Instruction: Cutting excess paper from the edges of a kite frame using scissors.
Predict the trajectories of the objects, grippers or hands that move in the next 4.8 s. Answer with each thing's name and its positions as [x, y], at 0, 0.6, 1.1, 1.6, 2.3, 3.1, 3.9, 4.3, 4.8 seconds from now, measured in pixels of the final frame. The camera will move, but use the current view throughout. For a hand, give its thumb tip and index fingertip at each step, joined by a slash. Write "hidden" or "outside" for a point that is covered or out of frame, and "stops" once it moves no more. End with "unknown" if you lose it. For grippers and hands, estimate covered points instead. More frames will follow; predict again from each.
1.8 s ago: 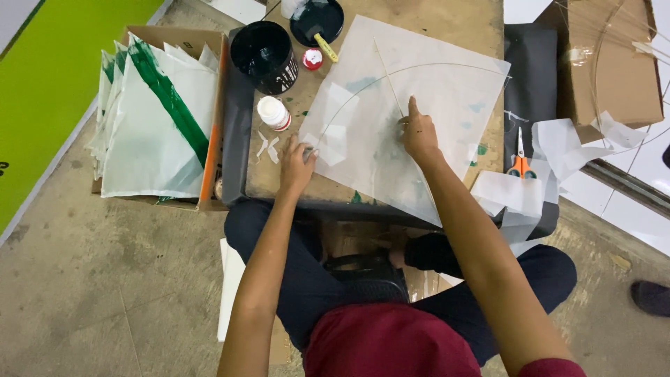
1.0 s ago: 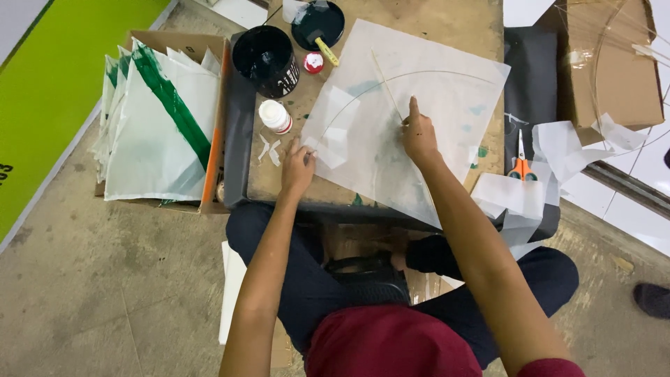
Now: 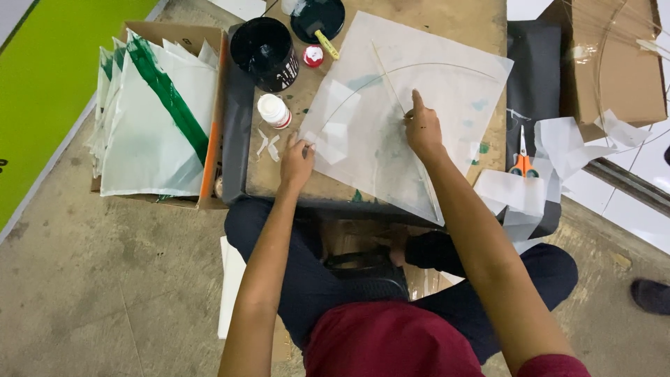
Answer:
left hand: [314, 146]/[313, 147] [315, 147]/[313, 147] [316, 147]/[313, 147] [314, 149]/[313, 147] [315, 150]/[313, 148] [313, 153]/[312, 147] [318, 150]/[320, 136] [339, 148]/[338, 131] [362, 141]/[375, 125]
right hand: [408, 123]/[416, 92] [409, 124]/[415, 94] [409, 124]/[415, 94] [410, 123]/[415, 93] [408, 124]/[414, 95] [404, 130]/[421, 101] [406, 129]/[421, 100] [406, 128]/[417, 99] [416, 137]/[411, 109]

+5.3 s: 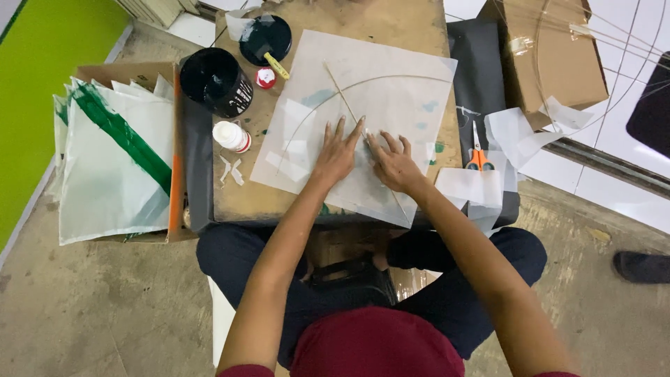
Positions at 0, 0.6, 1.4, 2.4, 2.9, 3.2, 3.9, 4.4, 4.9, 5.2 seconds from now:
translucent white kite paper sheet: [356, 124] [356, 124] [368, 137] [369, 121] [364, 117] [354, 112] [352, 111] [352, 129] [352, 135] [353, 135]
left hand: [348, 148]/[363, 119] [353, 142]/[372, 117] [375, 179]/[394, 156] [381, 184]/[393, 153] [373, 183]/[387, 155] [380, 195]/[394, 168] [343, 170]/[348, 145] [339, 160]/[348, 146] [349, 160]/[367, 133] [351, 153]/[373, 128]
right hand: [377, 164]/[369, 133] [384, 201]/[382, 173] [410, 228]/[412, 199] [403, 227]/[403, 196] [406, 197]/[407, 173] [419, 170]/[428, 143] [374, 167]/[370, 138] [374, 199]/[369, 169] [370, 181]/[376, 150] [368, 183]/[375, 152]

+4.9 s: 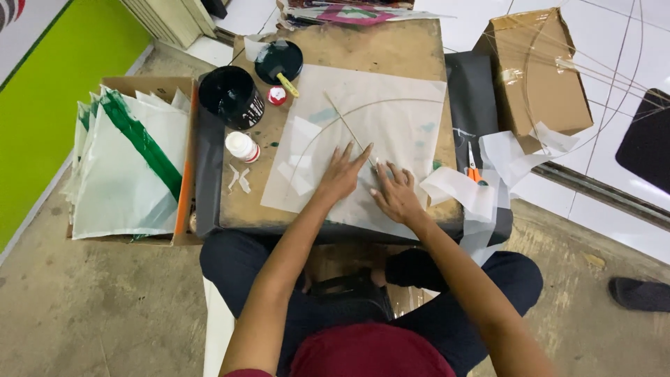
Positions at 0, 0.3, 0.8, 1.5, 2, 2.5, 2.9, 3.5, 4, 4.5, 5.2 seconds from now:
left hand: [352, 171]/[370, 146] [354, 164]/[375, 142] [344, 149]/[359, 123] [337, 135]/[343, 108] [334, 133]/[345, 104] [326, 115]/[330, 84] [325, 105]/[321, 77] [352, 153]/[359, 135] [362, 175]/[377, 148] [362, 173]/[377, 148] [382, 164]/[387, 136]
right hand: [372, 191]/[378, 163] [369, 193]/[376, 164] [369, 193]/[378, 165] [370, 175]/[374, 148] [349, 154]/[350, 132] [352, 155]/[355, 131] [352, 153]/[354, 129] [389, 159]/[396, 136] [383, 202]/[382, 177] [387, 207]/[391, 180] [427, 206]/[431, 180]

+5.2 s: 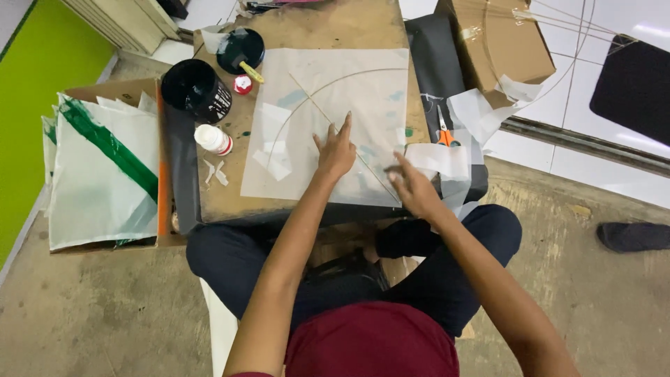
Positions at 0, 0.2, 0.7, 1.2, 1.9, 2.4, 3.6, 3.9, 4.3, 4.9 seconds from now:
translucent white kite paper sheet: [327, 126] [332, 122] [331, 123] [331, 123] [331, 123] [323, 124] [353, 109] [351, 107] [359, 105] [359, 105]
bamboo kite frame: [326, 117] [330, 115] [330, 117] [330, 117] [330, 117] [322, 117] [353, 102] [350, 97] [358, 94] [357, 94]
orange-handled scissors: [444, 132] [444, 132] [446, 125] [445, 127] [445, 113] [407, 154] [402, 154] [388, 154] [383, 159] [366, 165]
left hand: [348, 144]/[348, 115] [363, 143]/[367, 117] [376, 143]/[379, 122] [354, 151]/[356, 132] [335, 165]/[333, 148] [350, 156]/[333, 136] [370, 154]/[363, 125] [365, 152]/[360, 122] [338, 128]/[339, 105] [336, 156]/[328, 129]
right hand: [391, 177]/[393, 151] [411, 139]/[419, 119] [441, 138]/[450, 130] [440, 138]/[455, 122] [441, 132]/[456, 116] [402, 175]/[398, 143] [395, 161]/[391, 151] [383, 164]/[380, 150] [379, 168]/[374, 150] [362, 174]/[359, 157]

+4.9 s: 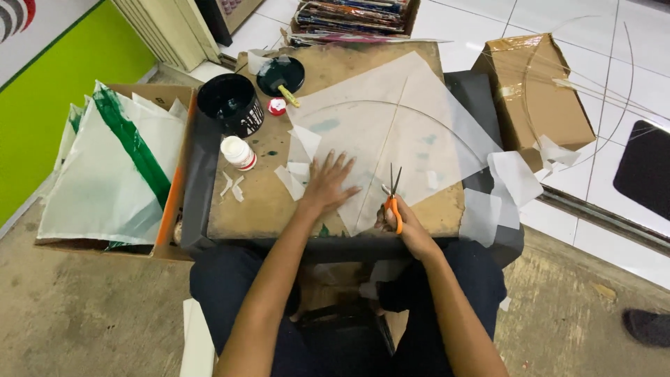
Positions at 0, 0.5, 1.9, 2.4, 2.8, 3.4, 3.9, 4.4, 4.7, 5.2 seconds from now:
translucent white kite paper sheet: [389, 141] [387, 132] [395, 119] [392, 120] [398, 124] [373, 129] [377, 140] [377, 136] [375, 133] [379, 138]
bamboo kite frame: [390, 130] [386, 123] [400, 113] [397, 115] [393, 116] [374, 119] [379, 129] [378, 126] [375, 125] [376, 132]
orange-handled scissors: [393, 201] [373, 206] [362, 224] [364, 225] [430, 189] [461, 186] [457, 188] [399, 189] [380, 176] [409, 179]
left hand: [360, 187]/[354, 160] [340, 201]/[329, 182] [334, 193]/[331, 178] [333, 182]/[333, 165] [368, 210]/[365, 186] [399, 199]/[390, 171] [315, 187]/[307, 163] [342, 186]/[345, 163] [354, 190]/[343, 167] [355, 199]/[355, 179]
right hand: [386, 210]/[383, 193] [369, 212]/[366, 206] [358, 219]/[362, 227] [363, 218]/[359, 231] [454, 195]/[415, 184] [490, 195]/[452, 183] [482, 195]/[448, 185] [395, 193]/[389, 187] [370, 183]/[369, 172] [404, 182]/[396, 182]

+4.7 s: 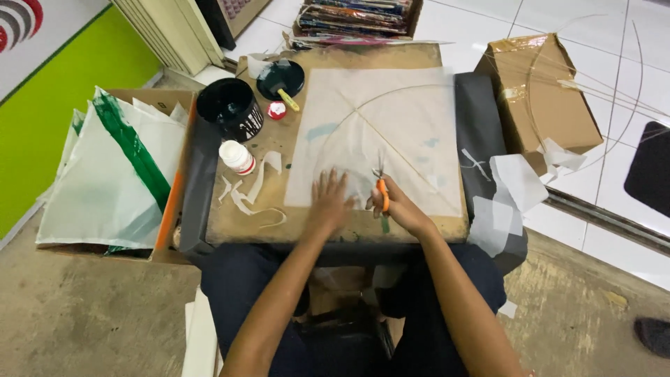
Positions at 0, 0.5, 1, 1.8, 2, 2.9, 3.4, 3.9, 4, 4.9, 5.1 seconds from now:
translucent white kite paper sheet: [377, 140] [381, 145] [386, 150] [370, 161] [372, 158] [370, 154] [380, 165] [367, 161] [366, 162] [359, 146] [357, 143]
bamboo kite frame: [377, 132] [378, 139] [381, 141] [362, 152] [366, 150] [364, 144] [370, 155] [359, 152] [359, 153] [352, 139] [351, 136]
orange-handled scissors: [381, 183] [410, 187] [431, 183] [448, 181] [454, 179] [457, 183] [480, 185] [471, 188] [474, 187] [466, 199] [464, 202]
left hand: [356, 197]/[345, 174] [356, 207]/[357, 186] [370, 210]/[369, 190] [396, 212]/[389, 187] [406, 216]/[402, 188] [359, 246]/[369, 218] [402, 232]/[404, 211] [361, 203]/[348, 181] [372, 217]/[365, 186] [412, 227]/[414, 213] [414, 212]/[410, 208]
right hand: [371, 190]/[371, 179] [405, 190]/[397, 189] [434, 187]/[417, 175] [459, 185]/[436, 165] [466, 183]/[441, 163] [469, 186]/[442, 169] [493, 185]/[462, 173] [479, 186]/[457, 174] [481, 187]/[460, 174] [475, 199]/[451, 192] [475, 202]/[444, 201]

